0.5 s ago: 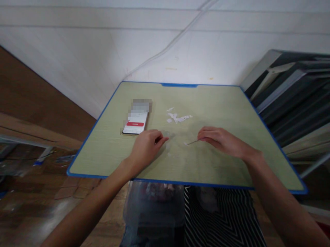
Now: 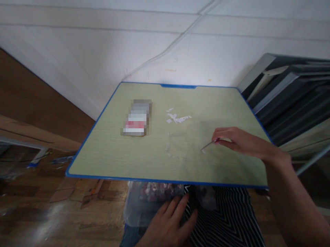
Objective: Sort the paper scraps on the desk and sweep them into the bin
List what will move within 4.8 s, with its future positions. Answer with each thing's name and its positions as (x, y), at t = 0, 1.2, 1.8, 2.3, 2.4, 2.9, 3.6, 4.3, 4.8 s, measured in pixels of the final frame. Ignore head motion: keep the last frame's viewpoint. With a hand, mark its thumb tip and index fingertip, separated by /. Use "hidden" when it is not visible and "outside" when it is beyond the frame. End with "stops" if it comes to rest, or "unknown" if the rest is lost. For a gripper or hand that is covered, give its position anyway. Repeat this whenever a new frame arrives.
clear plastic protractor: (210, 144) (161, 172) (210, 151) (217, 168) (206, 164) (179, 165) (166, 171) (189, 166) (177, 194)
tiny white paper scrap: (204, 152) (204, 152) (204, 152) (219, 174) (207, 173) hidden hidden hidden hidden
left hand: (197, 240)/(195, 210) outside/(193, 223) outside/(193, 222) outside/(193, 220) outside/(192, 220) outside/(193, 222) outside/(193, 221) outside/(194, 223) outside/(196, 224)
right hand: (212, 141)/(212, 146) (166, 177)/(168, 178) (213, 152)/(212, 156) (222, 170)/(222, 174) (211, 168)/(210, 171) (183, 168)/(185, 171) (172, 170)/(176, 174) (192, 168)/(194, 172) (187, 199)/(186, 203)

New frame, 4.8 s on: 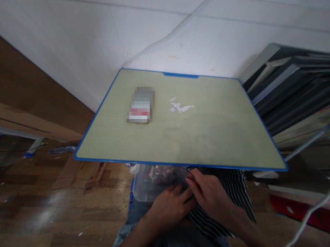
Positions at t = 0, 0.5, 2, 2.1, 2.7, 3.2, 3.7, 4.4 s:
clear plastic protractor: (181, 175) (203, 138) (195, 128) (192, 134) (196, 130) (198, 138) (208, 141) (193, 137)
pile of white paper scraps: (180, 108) (180, 108) (187, 132) (188, 136) (189, 137) (189, 133) stops
left hand: (196, 224)/(196, 201) (193, 229)/(195, 198) (190, 206)/(192, 200) (190, 207)/(192, 200) (195, 219)/(193, 200) (194, 229)/(193, 201) (194, 226)/(193, 200) (195, 230)/(193, 202)
right hand: (191, 179)/(189, 183) (209, 142)/(208, 145) (202, 130)/(196, 131) (201, 134)/(194, 135) (203, 130)/(200, 132) (203, 139)/(203, 142) (213, 144)/(211, 147) (199, 138)/(198, 141)

